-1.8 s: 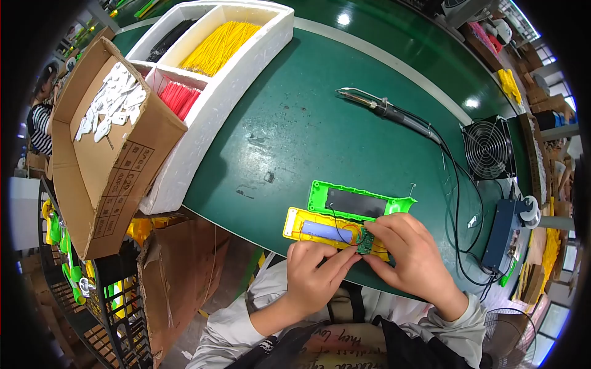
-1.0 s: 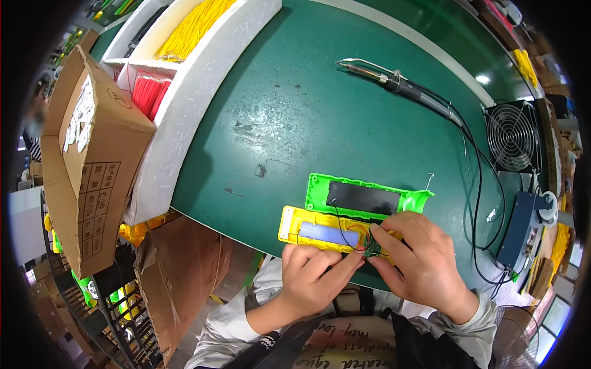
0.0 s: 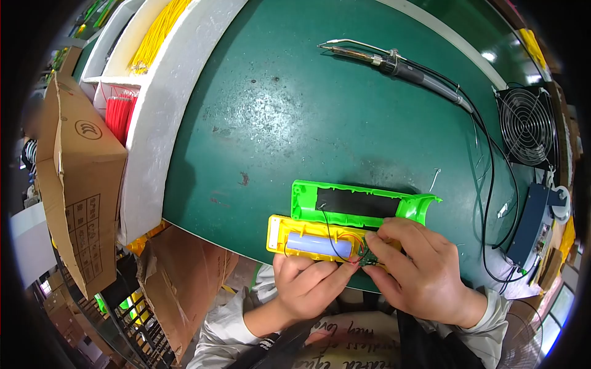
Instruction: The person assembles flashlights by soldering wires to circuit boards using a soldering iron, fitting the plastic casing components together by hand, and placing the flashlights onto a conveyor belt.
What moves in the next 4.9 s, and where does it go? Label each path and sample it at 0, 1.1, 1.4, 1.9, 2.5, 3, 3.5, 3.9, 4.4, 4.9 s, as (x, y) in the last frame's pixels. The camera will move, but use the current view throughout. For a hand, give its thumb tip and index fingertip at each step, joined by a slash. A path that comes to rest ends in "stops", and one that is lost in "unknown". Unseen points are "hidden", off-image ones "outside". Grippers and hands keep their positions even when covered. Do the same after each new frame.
yellow flashlight casing half with battery: (331, 244) (330, 242) (331, 243) (332, 247) (341, 260) (329, 257) (307, 242) (315, 241) (317, 249) (309, 251)
green flashlight casing half with black panel: (362, 204) (362, 204) (362, 204) (362, 204) (363, 197) (358, 216) (346, 228) (353, 228) (351, 246) (343, 248)
small green circuit board: (368, 254) (367, 255) (367, 255) (367, 258) (368, 268) (361, 270) (328, 279) (320, 284) (317, 291) (312, 293)
left hand: (346, 271)/(353, 260) (351, 268)/(348, 258) (350, 268)/(351, 263) (351, 267)/(349, 266) (348, 314)/(344, 302) (358, 292)/(348, 255) (322, 291)/(311, 247) (306, 291)/(303, 244) (295, 293)/(304, 248) (288, 296)/(299, 253)
right hand: (378, 271)/(378, 241) (377, 270)/(376, 240) (377, 270)/(374, 240) (376, 272)/(377, 248) (404, 201)/(403, 184) (374, 262)/(373, 242) (351, 271)/(349, 255) (340, 283)/(343, 259) (334, 290)/(335, 270) (331, 290)/(333, 272)

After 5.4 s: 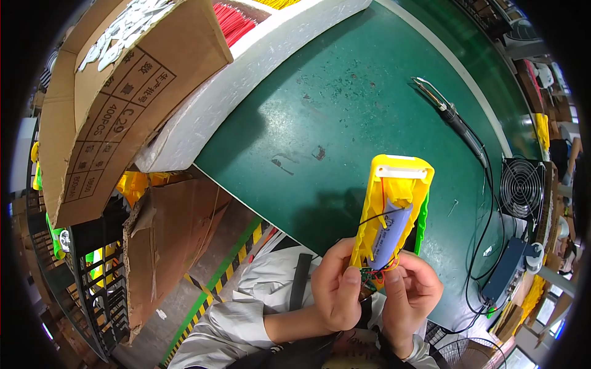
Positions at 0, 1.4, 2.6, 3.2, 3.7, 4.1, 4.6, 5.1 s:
yellow flashlight casing half with battery: (388, 228) (395, 237) (362, 231) (356, 213) (361, 219) (413, 249) (408, 268) (409, 268)
green flashlight casing half with black panel: (419, 227) hidden (398, 219) (398, 222) (399, 240) (374, 283) (372, 273) (343, 318)
small green circuit board: (371, 274) (367, 276) (374, 274) (364, 249) (359, 248) (391, 254) (393, 256) (394, 258)
left hand: (350, 272)/(362, 237) (366, 276)/(367, 241) (366, 274)/(368, 251) (350, 242)/(338, 207) (360, 259)/(342, 209) (378, 262)/(407, 229) (400, 250)/(412, 247) (395, 297)/(423, 242)
right hand: (385, 275)/(391, 255) (381, 281)/(396, 258) (386, 269)/(391, 252) (406, 277)/(431, 251) (409, 275)/(430, 259) (354, 308)/(365, 295) unknown

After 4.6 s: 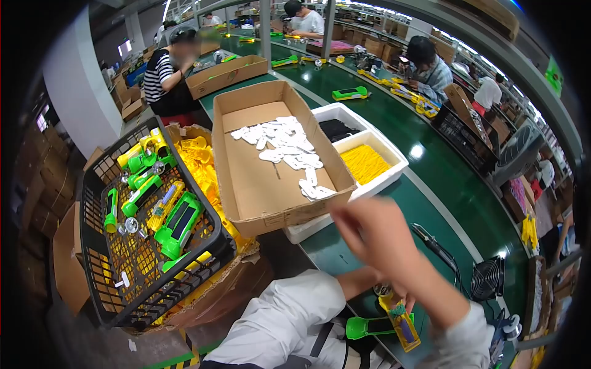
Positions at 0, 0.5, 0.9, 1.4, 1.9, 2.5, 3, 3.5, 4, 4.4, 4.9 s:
yellow flashlight casing half with battery: (399, 318) (399, 311) (399, 304) (399, 301) (395, 300) (395, 301) (394, 302) (394, 303) (395, 302) (393, 309) (394, 308)
green flashlight casing half with black panel: (377, 326) (366, 324) (381, 321) (385, 313) (383, 313) (381, 315) (381, 314) (380, 313) (382, 315) (387, 319) (387, 318)
small white plastic piece: hidden hidden (398, 180) (411, 288) (395, 293) (394, 293) (393, 295) (394, 296) stops
left hand: (394, 308)/(401, 311) (392, 306)/(404, 287) (379, 306)/(389, 285) (380, 307)/(389, 285) (379, 307)/(388, 286) (380, 308)/(387, 288) (380, 308)/(387, 288) (381, 307)/(387, 289) (381, 309)/(386, 294) (381, 316)/(385, 303) (381, 315)/(385, 301)
right hand: (341, 220)/(339, 218) (292, 168)/(290, 164) (405, 188)/(407, 182) (418, 291)/(416, 286) (405, 301)/(401, 289) (406, 305)/(403, 291) (408, 305)/(399, 291) (409, 307)/(399, 293) (406, 308)/(402, 292) (403, 315)/(401, 298) (404, 314)/(401, 297)

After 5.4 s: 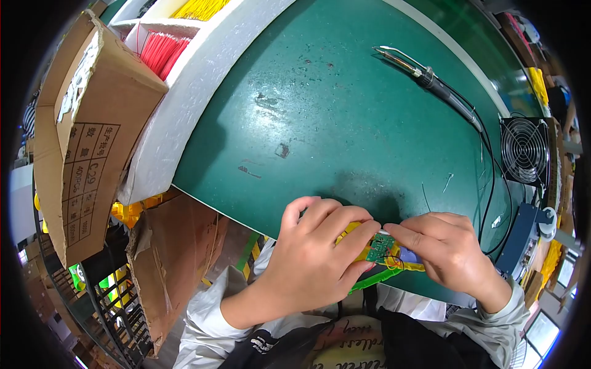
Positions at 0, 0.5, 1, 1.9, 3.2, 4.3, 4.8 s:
yellow flashlight casing half with battery: (388, 251) (386, 251) (378, 244) (379, 228) (370, 225) (368, 235) (367, 236)
green flashlight casing half with black panel: (371, 277) (369, 278) (366, 274) (363, 269) (370, 255) (367, 263) (361, 268)
small green circuit board: (380, 248) (378, 248) (364, 245) (357, 234) (358, 227) (356, 235) (356, 239)
small white plastic piece: (384, 232) (383, 232) (377, 228) (370, 215) (364, 209) (364, 217) (364, 219)
left hand: (361, 262)/(373, 231) (365, 263)/(376, 228) (346, 253)/(354, 221) (342, 248)/(347, 215) (342, 252)/(348, 205) (343, 253)/(347, 217) (340, 256)/(350, 218)
right hand: (412, 252)/(395, 226) (411, 255)/(394, 228) (403, 244)/(397, 223) (410, 279)/(413, 266) (382, 211)/(378, 203) (379, 231)/(369, 212) (372, 255)/(373, 230)

